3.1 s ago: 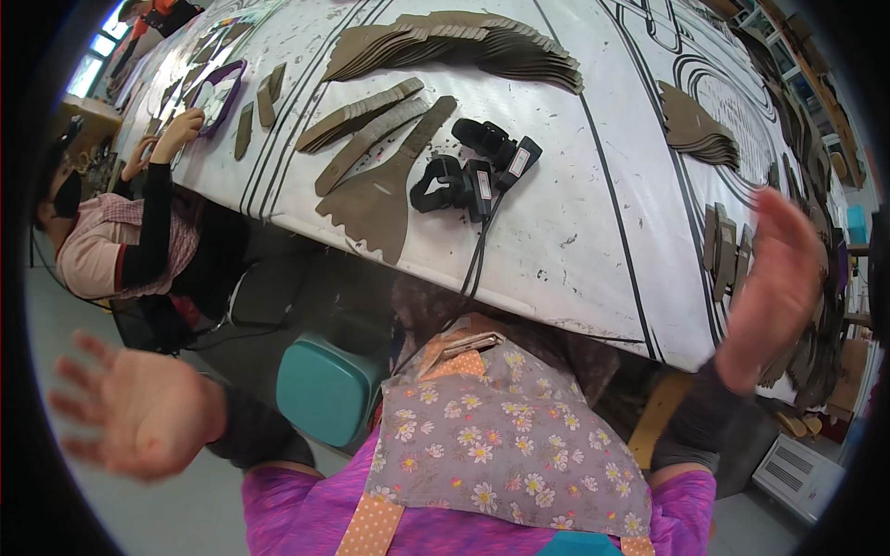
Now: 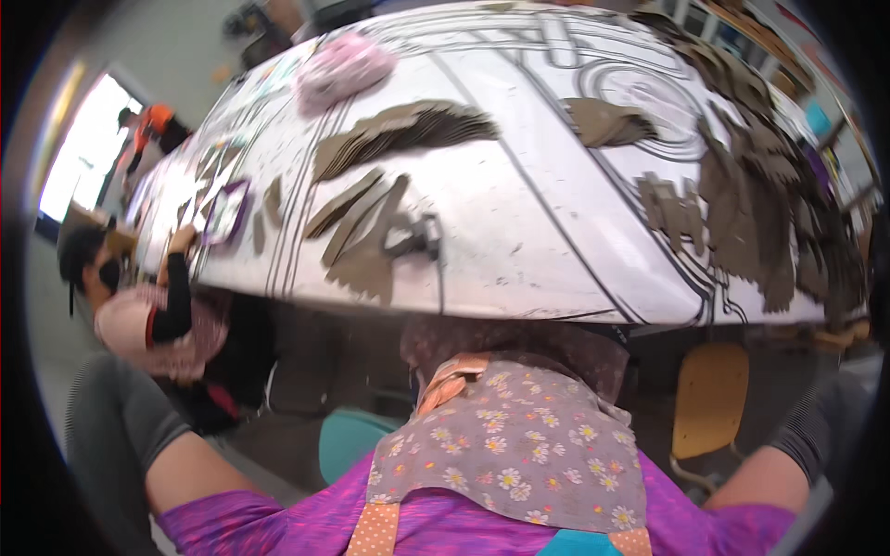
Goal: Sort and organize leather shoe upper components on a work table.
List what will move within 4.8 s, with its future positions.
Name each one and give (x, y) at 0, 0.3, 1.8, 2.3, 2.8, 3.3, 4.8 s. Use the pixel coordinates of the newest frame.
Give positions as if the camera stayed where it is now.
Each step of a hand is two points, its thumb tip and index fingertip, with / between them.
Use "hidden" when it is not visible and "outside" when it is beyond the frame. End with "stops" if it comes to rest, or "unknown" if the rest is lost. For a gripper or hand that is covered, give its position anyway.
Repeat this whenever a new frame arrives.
black wrist camera with strap: hidden (816, 338) (574, 226) (576, 229) (549, 182) (615, 235) (591, 263)
right hand: (831, 237)/(829, 221) (813, 331)/(816, 320) (576, 255)/(563, 232) (596, 226)/(587, 184) (568, 156)/(586, 112) (561, 125)/(560, 105) (600, 66)/(592, 64)

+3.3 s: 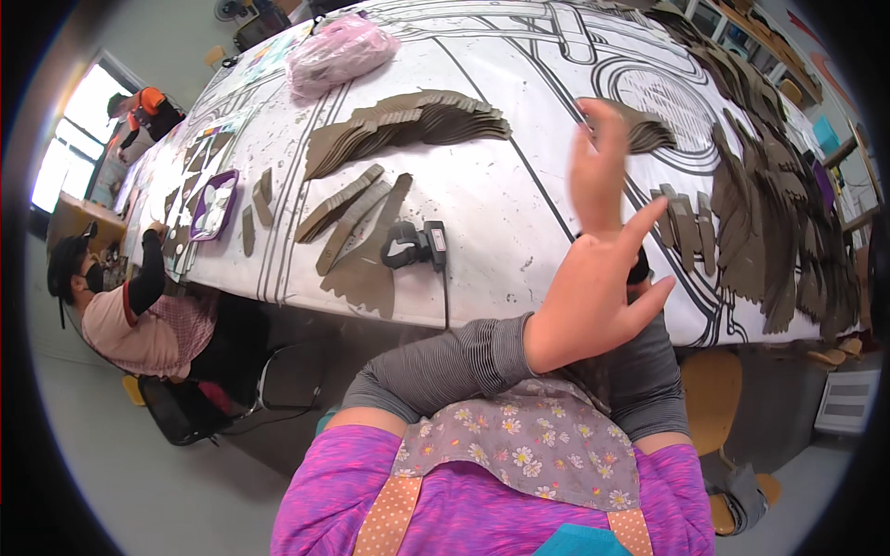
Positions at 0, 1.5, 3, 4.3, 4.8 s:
black wrist camera with strap: (637, 267) (615, 283) hidden hidden hidden
black wrist camera with strap: (414, 246) (414, 246) (405, 247) (426, 236) (431, 267)
left hand: (655, 273)/(646, 195) (630, 289)/(601, 241) (402, 268)/(403, 248) (415, 142)/(394, 121) (438, 129)/(423, 107)
right hand: (576, 128)/(576, 106) (622, 66)/(612, 63) (421, 256)/(409, 217) (443, 256)/(440, 225) (440, 283)/(440, 261)

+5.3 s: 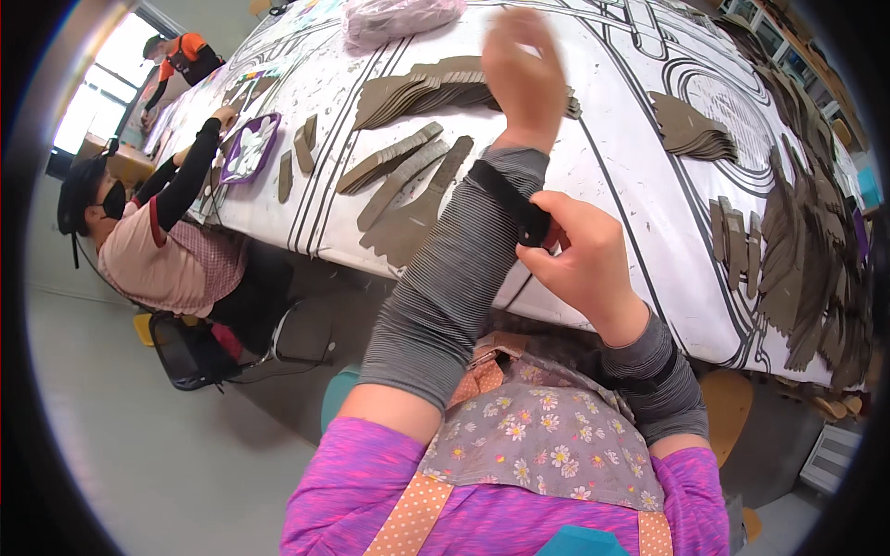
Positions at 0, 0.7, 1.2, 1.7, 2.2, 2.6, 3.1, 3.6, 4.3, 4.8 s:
black wrist camera with strap: (520, 211) (518, 230) (490, 237) (492, 246) (498, 257) (485, 254) hidden hidden hidden hidden
brown leather upper with scalloped edge: (407, 222) (407, 222) (407, 222) (407, 222) (407, 222) (407, 222) (407, 222) (407, 222) (456, 245) (611, 251)
left hand: (544, 34)/(548, 30) (452, 50)/(462, 40) (630, 188)/(624, 187) (495, 67)/(498, 59) (461, 54)/(470, 47) (456, 39)/(461, 37) (659, 318)/(659, 290) (647, 324)/(644, 303) (462, 220)/(442, 207) (586, 257)/(583, 256)
right hand: (524, 243)/(530, 206) (523, 258)/(526, 220) (488, 259)/(506, 234) (500, 267)/(507, 231) (496, 251)/(501, 278) (491, 243)/(494, 278) (743, 127)/(736, 125) (716, 139)/(695, 145) (612, 280)/(613, 279) (599, 275)/(605, 267)

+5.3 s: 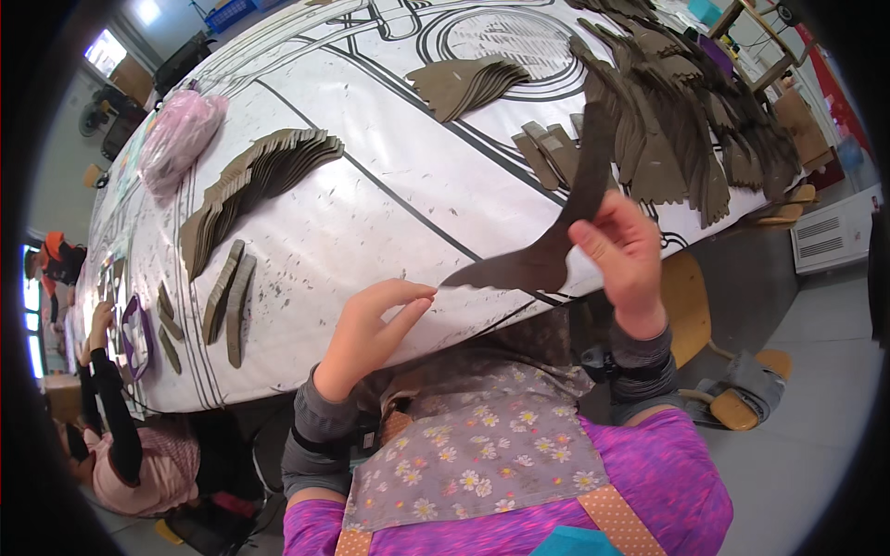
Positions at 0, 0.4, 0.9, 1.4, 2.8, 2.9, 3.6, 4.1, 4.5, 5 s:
brown leather upper with scalloped edge: (553, 243) (625, 129) (717, 171) (650, 180) hidden hidden hidden hidden hidden hidden
small bundle of short leather strips: (565, 153) (565, 153) (565, 153) (565, 153) (581, 157) (580, 157) (586, 146) (563, 155) (565, 166) (565, 166)
small bundle of short leather strips: (596, 156) (596, 156) (596, 156) (596, 156) (596, 156) (596, 156) (596, 156) (596, 156) (596, 148) (566, 164)
left hand: (421, 302)/(428, 290) (395, 306)/(404, 296) (377, 306)/(385, 297) stops
right hand: (568, 225)/(569, 211) (673, 78)/(657, 61) (784, 130)/(776, 106) (635, 134)/(638, 130) (575, 150)/(591, 145) (574, 151)/(589, 145) (579, 142)/(588, 134) (554, 165)/(564, 160) (594, 144)/(607, 125) (570, 151)/(571, 137)

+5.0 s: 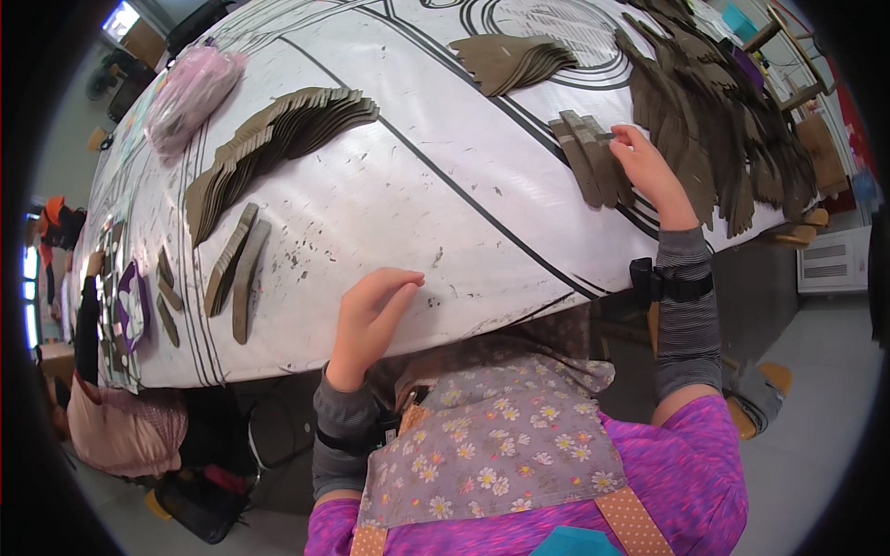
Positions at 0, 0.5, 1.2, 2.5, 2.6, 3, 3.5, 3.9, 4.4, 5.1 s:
thick bundle of long leather strips: (229, 259) (229, 259) (239, 250) (325, 281) (335, 278) (441, 225) (521, 202) (579, 186) (645, 148) (608, 167)
slim bundle of long leather strips: (248, 278) (248, 278) (253, 277) (618, 138) (619, 146) (590, 160) (586, 165) (592, 160) stops
small bundle of short leather strips: (610, 156) (579, 173) stops
left hand: (408, 288)/(415, 279) (321, 277)/(321, 264) (238, 270)/(236, 245) (323, 297)/(306, 255) (337, 294)/(319, 253) (449, 232)/(431, 196) (537, 207)/(511, 175) (593, 206)/(563, 160) (624, 240)/(604, 193) (358, 297)/(358, 261)
right hand: (611, 142)/(611, 129) (603, 149)/(602, 133) (257, 286)/(264, 281) (622, 137)/(606, 130) (625, 141)/(612, 138) (588, 152)/(596, 131) (590, 167)/(609, 135) (600, 189)/(583, 168) (655, 156)/(642, 139) (602, 85)/(601, 81)

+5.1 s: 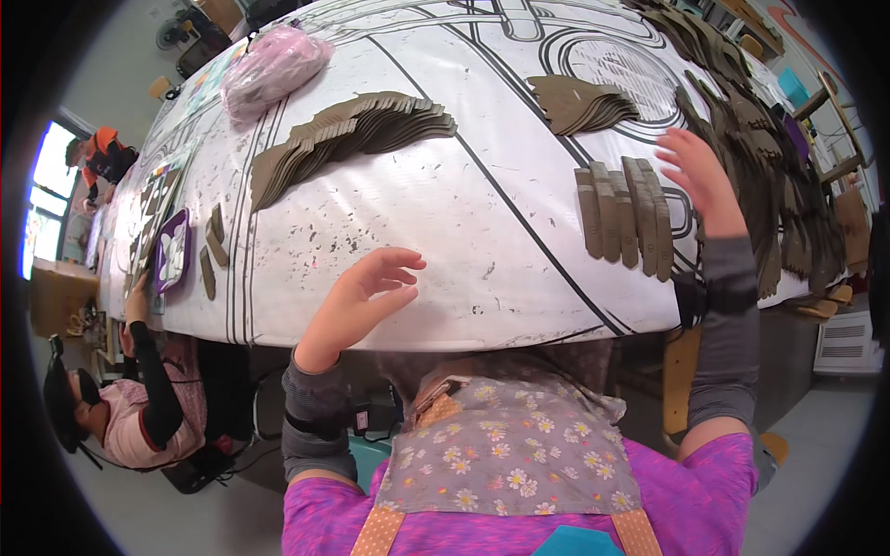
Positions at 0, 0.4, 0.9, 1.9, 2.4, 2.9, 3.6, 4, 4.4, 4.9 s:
small fanned stack of leather uppers: (578, 104) (594, 104) (585, 104) (468, 119) (468, 122) (465, 125) (472, 129) (483, 159) (481, 165) (478, 170)
long fanned stack of leather uppers: (348, 135) (348, 135) (348, 135) (348, 135) (362, 133) (372, 134) (390, 134) (384, 164) (376, 165) (373, 163)
left hand: (412, 291)/(419, 259) (445, 323)/(456, 285) (433, 128)/(446, 93) (367, 110)/(340, 74) (310, 111)/(319, 107) (321, 113)/(338, 118) (386, 99)/(390, 97) (390, 129)/(393, 123) (337, 108)/(347, 103) (295, 160)/(304, 143)
right hand: (660, 141)/(659, 136) (603, 99)/(630, 118) (581, 100)/(590, 104) (458, 119)/(468, 118) (459, 121)/(464, 118) (455, 127)/(453, 121) (462, 131)/(462, 123) (462, 163)/(476, 158) (461, 168)/(468, 160) (508, 206)/(507, 194)

